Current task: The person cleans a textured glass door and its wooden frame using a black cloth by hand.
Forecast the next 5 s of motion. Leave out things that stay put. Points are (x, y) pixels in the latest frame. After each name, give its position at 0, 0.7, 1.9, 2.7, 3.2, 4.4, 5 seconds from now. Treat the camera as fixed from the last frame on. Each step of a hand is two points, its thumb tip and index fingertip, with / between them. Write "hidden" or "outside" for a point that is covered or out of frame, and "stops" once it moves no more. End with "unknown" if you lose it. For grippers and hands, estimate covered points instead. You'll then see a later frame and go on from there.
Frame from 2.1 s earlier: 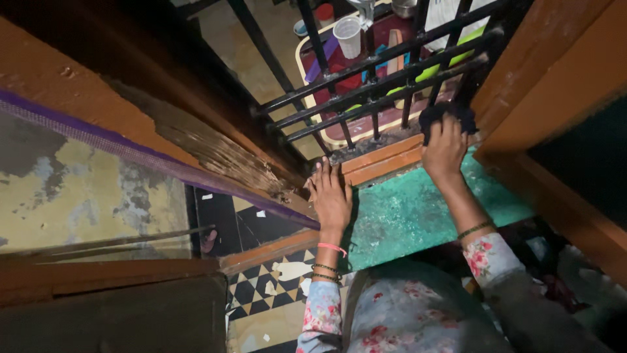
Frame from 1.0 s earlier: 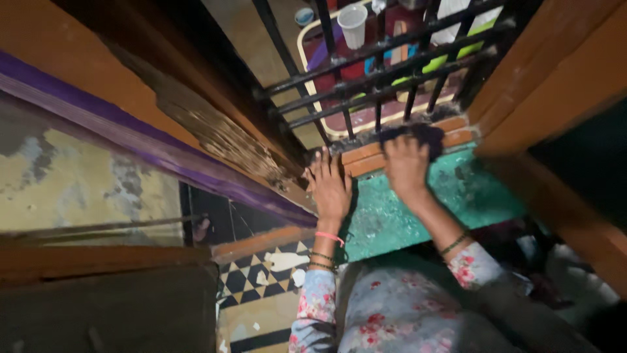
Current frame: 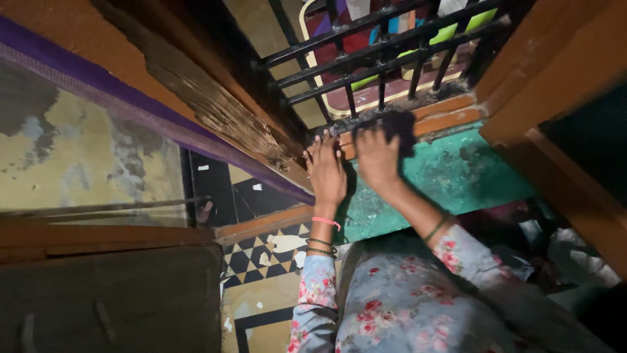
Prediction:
black cloth: (387, 132) (459, 108) (409, 131) (350, 152) (352, 139) (344, 159) (364, 125)
left hand: (337, 154)/(332, 136) (337, 167)/(330, 152) (333, 167)/(328, 156) (318, 180)/(315, 172) (314, 182)/(311, 174) (313, 185)/(309, 178) (319, 178)/(317, 170)
right hand: (365, 153)/(363, 130) (431, 124)/(437, 108) (397, 144)/(399, 129) (337, 169)/(330, 148) (336, 154)/(331, 139) (315, 172)/(311, 162) (354, 138)/(349, 116)

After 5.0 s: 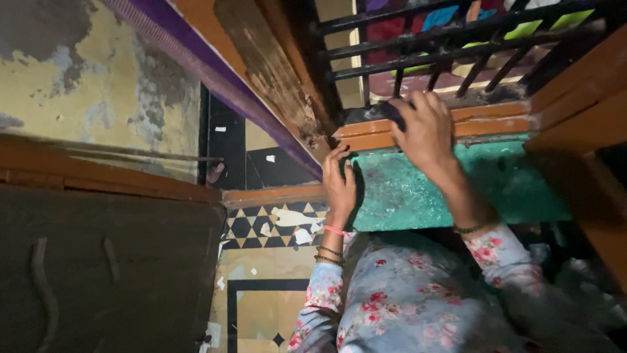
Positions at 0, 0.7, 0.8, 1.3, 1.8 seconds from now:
black cloth: (407, 114) (394, 121) (403, 135) (449, 177) (489, 241)
left hand: (347, 161)/(346, 153) (362, 147)/(364, 140) (369, 141)/(371, 135) (443, 176)/(449, 143) (506, 232)/(503, 212)
right hand: (393, 125)/(393, 101) (380, 151)/(372, 129) (389, 160)/(382, 139) (449, 175)/(462, 161) (476, 251)/(513, 236)

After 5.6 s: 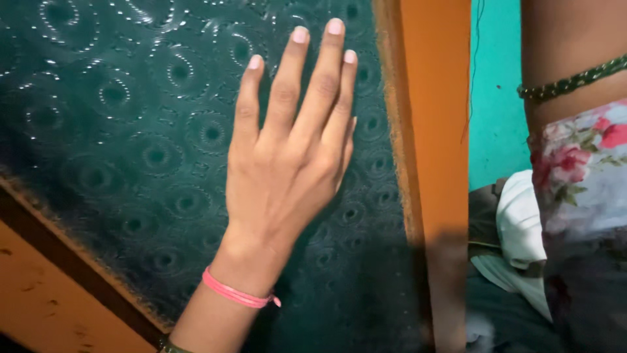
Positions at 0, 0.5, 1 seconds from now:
left hand: (346, 111)/(344, 50) (345, 119)/(342, 61) (357, 143)/(339, 68)

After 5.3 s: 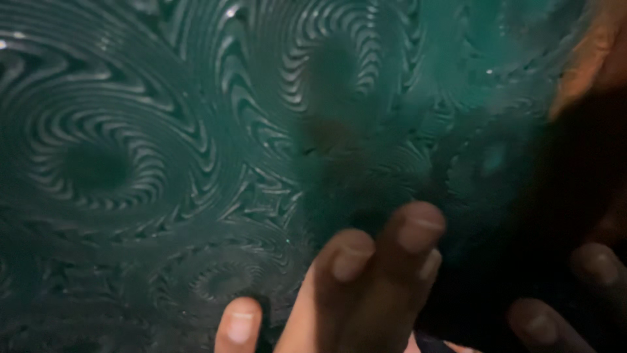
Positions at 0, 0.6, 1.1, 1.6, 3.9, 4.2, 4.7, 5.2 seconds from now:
black cloth: hidden (488, 310) (504, 297) (525, 313) (559, 230) (470, 332) (281, 262) outside
left hand: (394, 307)/(431, 279) (401, 291)/(420, 252) (410, 325)/(404, 224) (394, 269)/(387, 198) (379, 344)/(362, 276) outside/(307, 344) outside outside

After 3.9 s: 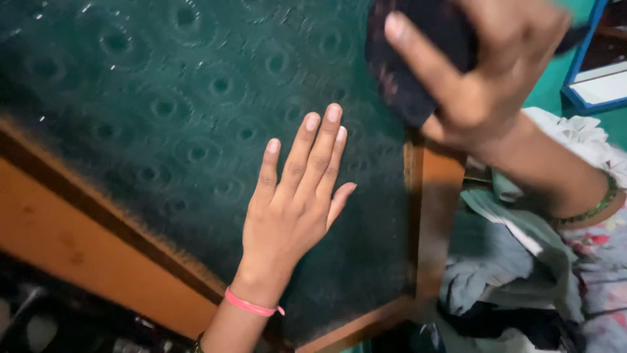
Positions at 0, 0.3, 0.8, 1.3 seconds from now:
black cloth: (421, 59) (400, 157) (291, 118) (272, 159)
left hand: (350, 181)/(338, 123) (320, 221)/(306, 172) (211, 226)/(175, 191) (180, 250)/(140, 222)
right hand: (412, 75)/(403, 24) (385, 180)/(374, 145) (300, 114)/(265, 112) (247, 159)/(189, 140)

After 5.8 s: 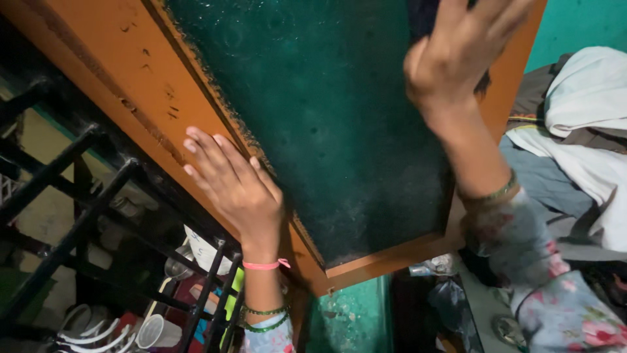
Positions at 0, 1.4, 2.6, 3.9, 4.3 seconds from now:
black cloth: (441, 34) hidden (381, 252) (440, 146) (433, 220)
left hand: (251, 157)/(216, 132) (275, 193)/(245, 171) (299, 215)/(278, 205) (296, 221)/(278, 211) (295, 222)/(278, 211)

